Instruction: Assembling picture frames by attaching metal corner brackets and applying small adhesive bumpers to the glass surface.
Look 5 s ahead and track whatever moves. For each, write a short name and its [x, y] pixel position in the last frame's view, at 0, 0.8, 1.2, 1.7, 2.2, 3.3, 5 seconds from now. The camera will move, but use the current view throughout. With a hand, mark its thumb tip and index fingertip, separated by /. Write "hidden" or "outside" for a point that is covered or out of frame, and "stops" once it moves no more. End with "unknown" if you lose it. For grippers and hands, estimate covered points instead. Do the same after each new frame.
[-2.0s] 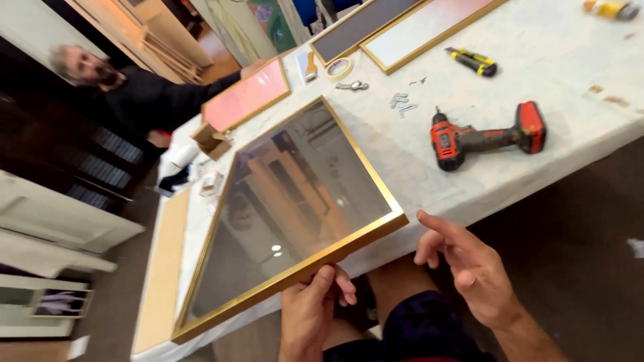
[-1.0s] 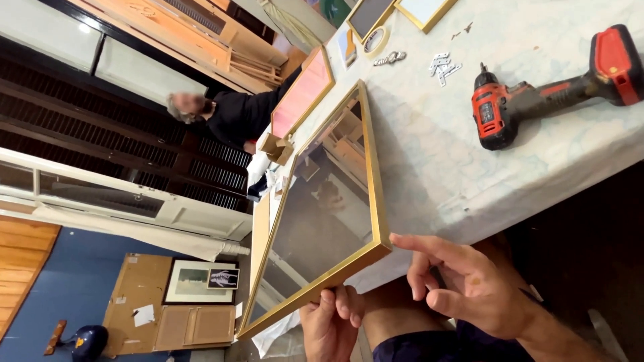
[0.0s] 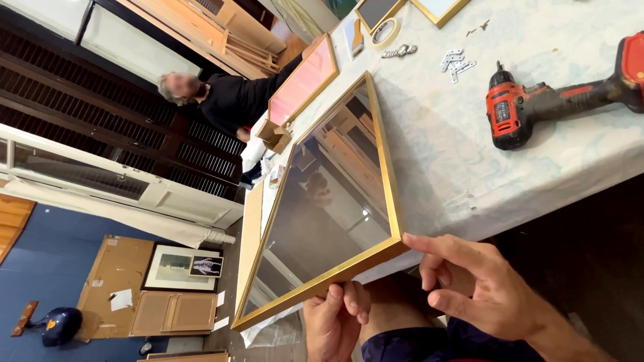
large gold picture frame with dark glass: [322, 197] [324, 196] [324, 197] [324, 198] [324, 197] [359, 203] [346, 193]
left hand: [335, 285]/[349, 289] [335, 285]/[347, 282] [335, 286]/[348, 284] [335, 286]/[349, 285] [337, 288]/[351, 286] [432, 320]/[447, 342] unknown
right hand: [427, 295]/[407, 237] [426, 288]/[406, 240] [430, 287]/[412, 244] [433, 286]/[415, 248] [428, 286]/[409, 244] [533, 259]/[542, 277] unknown

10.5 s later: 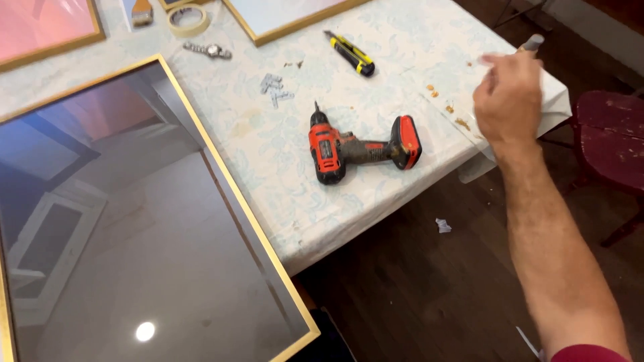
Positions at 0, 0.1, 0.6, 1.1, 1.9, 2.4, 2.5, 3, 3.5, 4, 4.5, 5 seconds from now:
right hand: [487, 75]/[485, 61] [460, 96]/[453, 83] [458, 93]/[442, 82] [440, 237]/[403, 209] [342, 350]/[312, 334] [343, 342]/[308, 338] [344, 341]/[305, 341] [346, 338]/[307, 341] [344, 336]/[307, 340] outside/[320, 353] [340, 354]/[322, 332] outside/[324, 338]

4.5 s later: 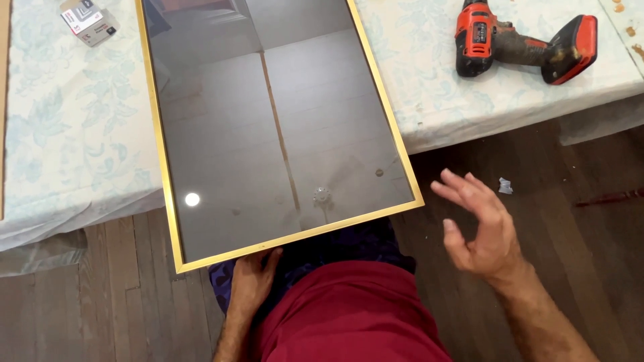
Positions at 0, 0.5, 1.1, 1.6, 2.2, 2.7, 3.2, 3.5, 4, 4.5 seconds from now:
left hand: [279, 251]/[279, 252] [279, 252]/[279, 254] [279, 252]/[279, 255] [288, 255]/[285, 256] [408, 285]/[375, 294] [392, 237]/[393, 217] [443, 237]/[465, 222] [431, 262]/[446, 228] [426, 272]/[419, 272] [356, 281]/[341, 286]
right hand: [447, 221]/[449, 190] [443, 232]/[437, 203] [440, 216]/[422, 197] [440, 213]/[425, 195] [408, 183]/[447, 107] [468, 242]/[508, 167] [481, 236]/[515, 178] [480, 235]/[513, 180] [487, 247]/[464, 207] [496, 228]/[434, 211]

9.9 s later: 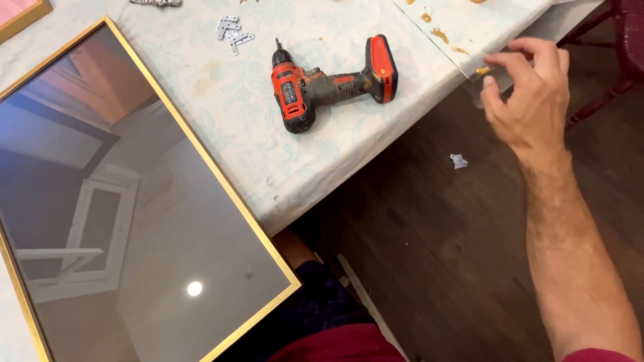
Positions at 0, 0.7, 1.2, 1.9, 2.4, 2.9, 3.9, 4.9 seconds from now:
large gold picture frame with dark glass: [121, 206] [121, 206] [121, 206] [121, 206] [119, 212] [104, 222] [119, 99] [12, 291]
right hand: [490, 77]/[488, 59] [446, 45]/[433, 22] [442, 29]/[430, 2] [302, 277]/[277, 216] [214, 275]/[203, 211] [185, 299]/[183, 218] [303, 224]/[283, 158] outside

